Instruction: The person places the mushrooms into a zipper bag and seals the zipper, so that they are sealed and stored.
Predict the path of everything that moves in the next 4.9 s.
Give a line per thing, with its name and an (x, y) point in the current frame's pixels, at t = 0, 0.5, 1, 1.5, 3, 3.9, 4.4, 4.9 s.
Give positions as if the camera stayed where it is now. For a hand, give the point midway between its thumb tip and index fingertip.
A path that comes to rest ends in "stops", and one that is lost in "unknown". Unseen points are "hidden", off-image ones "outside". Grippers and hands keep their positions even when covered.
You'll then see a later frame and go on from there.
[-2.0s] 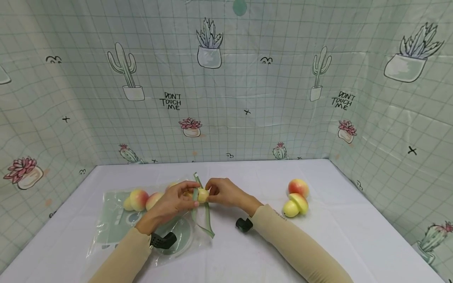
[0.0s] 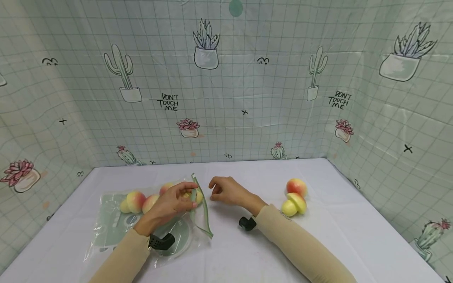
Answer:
yellow and red toy mushroom: (294, 205) (294, 205) (294, 205) (294, 205) (292, 206) (288, 207) (273, 207) (272, 207)
right hand: (212, 192) (222, 189) (235, 185) (247, 189) (293, 200) (287, 202) (274, 201) (273, 201)

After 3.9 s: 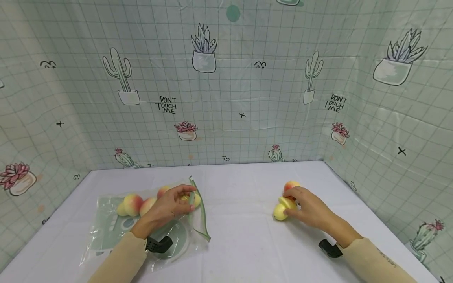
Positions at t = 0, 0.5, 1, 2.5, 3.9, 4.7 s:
yellow and red toy mushroom: (285, 209) (270, 209) (269, 209) (239, 206) (212, 203) (202, 213)
right hand: (285, 204) (271, 203) (270, 203) (241, 202) (215, 199) (205, 210)

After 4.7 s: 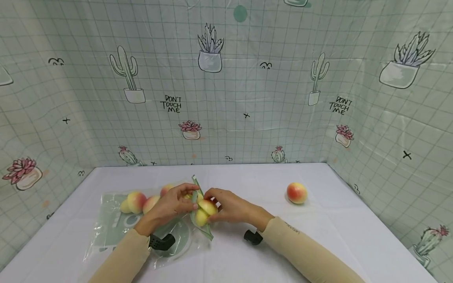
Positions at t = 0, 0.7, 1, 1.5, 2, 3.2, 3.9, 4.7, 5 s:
yellow and red toy mushroom: (205, 212) (202, 216) (199, 217) (196, 217) (193, 218) (188, 218) stops
right hand: (208, 209) (207, 208) (206, 211) (204, 211) (202, 212) (203, 210) (235, 197) (274, 188) (284, 183)

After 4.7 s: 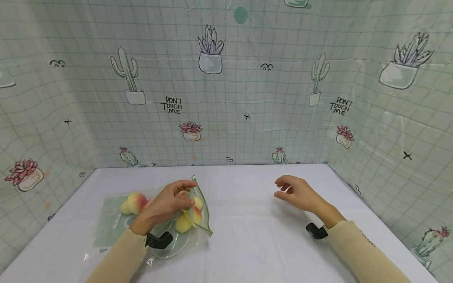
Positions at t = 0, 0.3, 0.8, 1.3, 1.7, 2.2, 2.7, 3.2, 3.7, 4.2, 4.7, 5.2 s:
yellow and red toy mushroom: (297, 194) (297, 194) (297, 194) (297, 194) (297, 194) (291, 195) (284, 196) (285, 196) (285, 196) (278, 194) (262, 195) (248, 197)
right hand: (275, 189) (285, 184) (291, 183) (294, 184) (294, 186) (287, 187) (280, 189) (285, 192) (284, 194) (277, 192) (262, 193) (249, 194)

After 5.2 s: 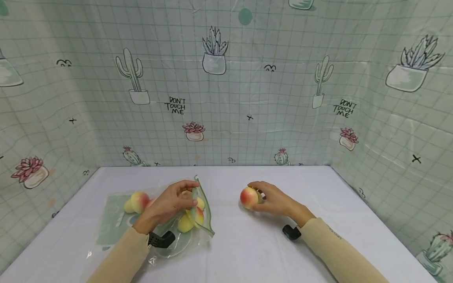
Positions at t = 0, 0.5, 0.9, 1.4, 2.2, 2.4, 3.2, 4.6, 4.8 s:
yellow and red toy mushroom: (250, 198) (233, 201) (223, 202) (214, 206) (210, 208) (208, 209) (206, 212) (198, 215) (197, 216)
right hand: (251, 195) (234, 200) (223, 201) (215, 205) (211, 207) (209, 209) (214, 209) (209, 211) (209, 211)

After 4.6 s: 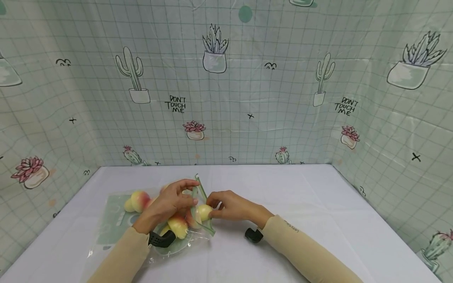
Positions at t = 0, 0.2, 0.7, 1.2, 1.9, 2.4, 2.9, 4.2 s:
yellow and red toy mushroom: (199, 215) (198, 215) (195, 217) (192, 219) stops
left hand: (202, 192) (201, 192) (201, 192) (202, 192) (201, 192) (203, 193) (202, 192) (192, 176)
right hand: (210, 210) (210, 210) (206, 212) (205, 213) (207, 211) (213, 205) (216, 201) (208, 182)

